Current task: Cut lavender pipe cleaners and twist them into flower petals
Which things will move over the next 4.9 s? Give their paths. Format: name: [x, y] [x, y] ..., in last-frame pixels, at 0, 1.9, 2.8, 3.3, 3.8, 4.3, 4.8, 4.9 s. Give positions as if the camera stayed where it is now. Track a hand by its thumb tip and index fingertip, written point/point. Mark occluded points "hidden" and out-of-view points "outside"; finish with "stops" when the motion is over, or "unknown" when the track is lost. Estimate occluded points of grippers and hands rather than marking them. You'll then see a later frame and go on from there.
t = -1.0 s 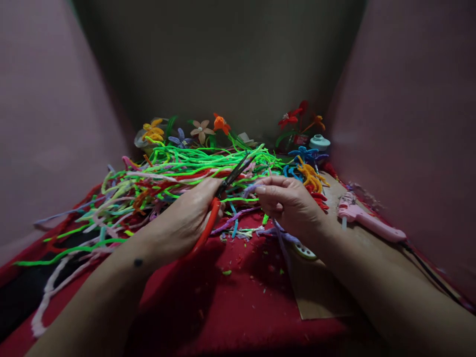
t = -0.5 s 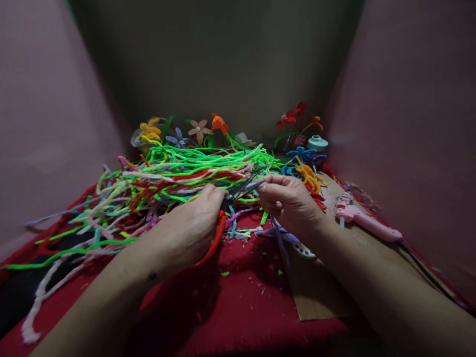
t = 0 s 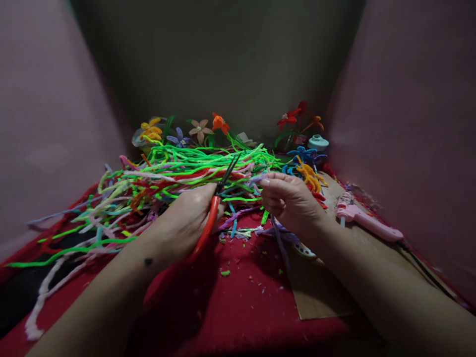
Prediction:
scissors with red and yellow handles: [216, 196] [228, 206] [229, 209] [230, 208] [230, 206] [233, 203] stops
lavender pipe cleaner: [274, 221] [275, 221] [282, 216] [282, 219] [280, 218] stops
left hand: [223, 206]/[222, 211] [220, 223]/[233, 206] [229, 225]/[245, 209] [222, 222]/[233, 217] [219, 225]/[228, 218] [218, 216]/[230, 202] [214, 216]/[223, 214] [215, 218]/[225, 214]
right hand: [260, 183]/[264, 184] [256, 190]/[256, 189] [259, 193]/[263, 193] [259, 193]/[263, 192] [258, 191]/[268, 195] [260, 192]/[268, 193] [257, 190]/[269, 193] [256, 190]/[268, 192]

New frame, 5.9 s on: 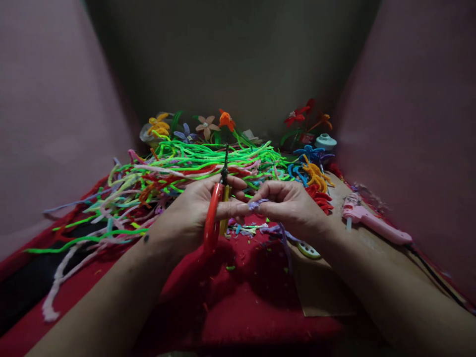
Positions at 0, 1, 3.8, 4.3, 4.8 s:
scissors with red and yellow handles: [222, 188] [222, 187] [233, 215] [227, 208] [221, 200]
left hand: [254, 209]/[246, 189] [249, 202]/[246, 196] [214, 225]/[231, 215] unknown
right hand: [251, 209]/[254, 208] [249, 208]/[243, 211] [265, 199]/[268, 203] [265, 197]/[279, 203] [263, 198]/[275, 204]

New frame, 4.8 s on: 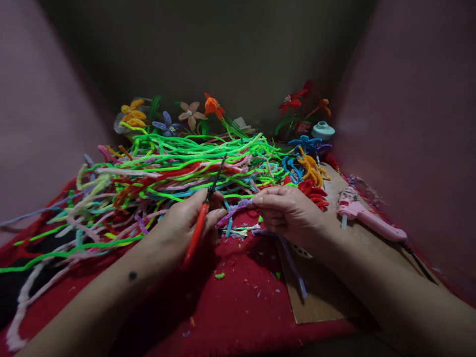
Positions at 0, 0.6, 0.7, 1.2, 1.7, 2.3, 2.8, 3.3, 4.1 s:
scissors with red and yellow handles: [206, 205] [203, 202] [202, 202] [196, 199] [226, 215] [222, 215] [223, 217] stops
lavender pipe cleaner: [279, 236] [273, 251] [273, 252] [275, 246] [283, 240] [284, 236] stops
left hand: [223, 213]/[222, 207] [233, 213]/[229, 204] [233, 211]/[227, 203] [221, 201]/[217, 196] [213, 226]/[224, 209] [204, 222]/[218, 213] [203, 224]/[215, 217] [203, 226]/[215, 221] [211, 236]/[219, 226]
right hand: [253, 204]/[266, 209] [245, 216]/[256, 227] [243, 220]/[252, 230] [240, 213]/[246, 223] [254, 198]/[251, 203] [257, 192]/[257, 205] [256, 192]/[258, 203] [256, 197]/[260, 202] [258, 197]/[263, 204]

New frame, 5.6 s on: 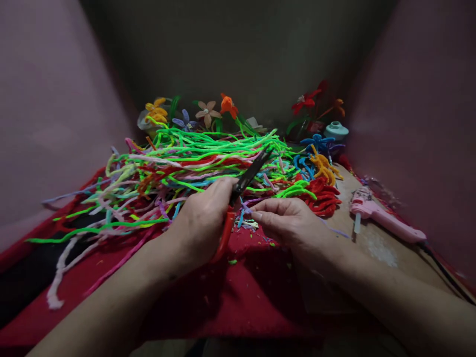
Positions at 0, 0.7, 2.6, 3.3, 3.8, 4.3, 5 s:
scissors with red and yellow handles: [234, 199] [221, 195] [236, 198] [237, 205] [237, 209] stops
lavender pipe cleaner: [294, 218] [307, 252] [243, 202] [244, 196] [248, 200] stops
right hand: [251, 213]/[250, 223] [244, 213]/[244, 217] [256, 190]/[257, 192] [268, 180]/[269, 183] [267, 184]/[267, 188] [268, 187]/[269, 191] [268, 198]/[271, 193]

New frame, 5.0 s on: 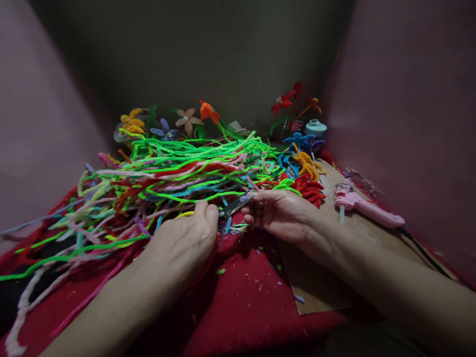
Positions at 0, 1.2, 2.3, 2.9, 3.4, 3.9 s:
scissors with red and yellow handles: [223, 215] [224, 217] [223, 212] [226, 215] [206, 208] [206, 211]
lavender pipe cleaner: [231, 206] [230, 208] [233, 205] [232, 206] [222, 228] [226, 216]
left hand: [199, 225]/[209, 225] [205, 232]/[212, 227] [206, 224]/[213, 220] [213, 231]/[216, 223] [226, 205]/[223, 207] [231, 212]/[225, 202]
right hand: [251, 201]/[253, 196] [252, 199]/[252, 197] [251, 197]/[250, 196] [250, 200]/[249, 201] [244, 197]/[245, 199] [238, 205]/[240, 208]

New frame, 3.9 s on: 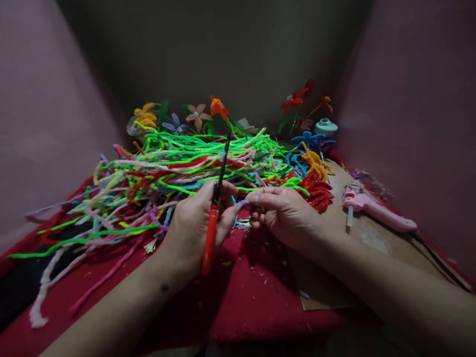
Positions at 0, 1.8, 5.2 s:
scissors with red and yellow handles: [216, 203] hidden [206, 197]
lavender pipe cleaner: [235, 208] [246, 196] [223, 240]
right hand: [248, 198]/[249, 202] [257, 188]/[255, 190] [253, 193]/[255, 195]

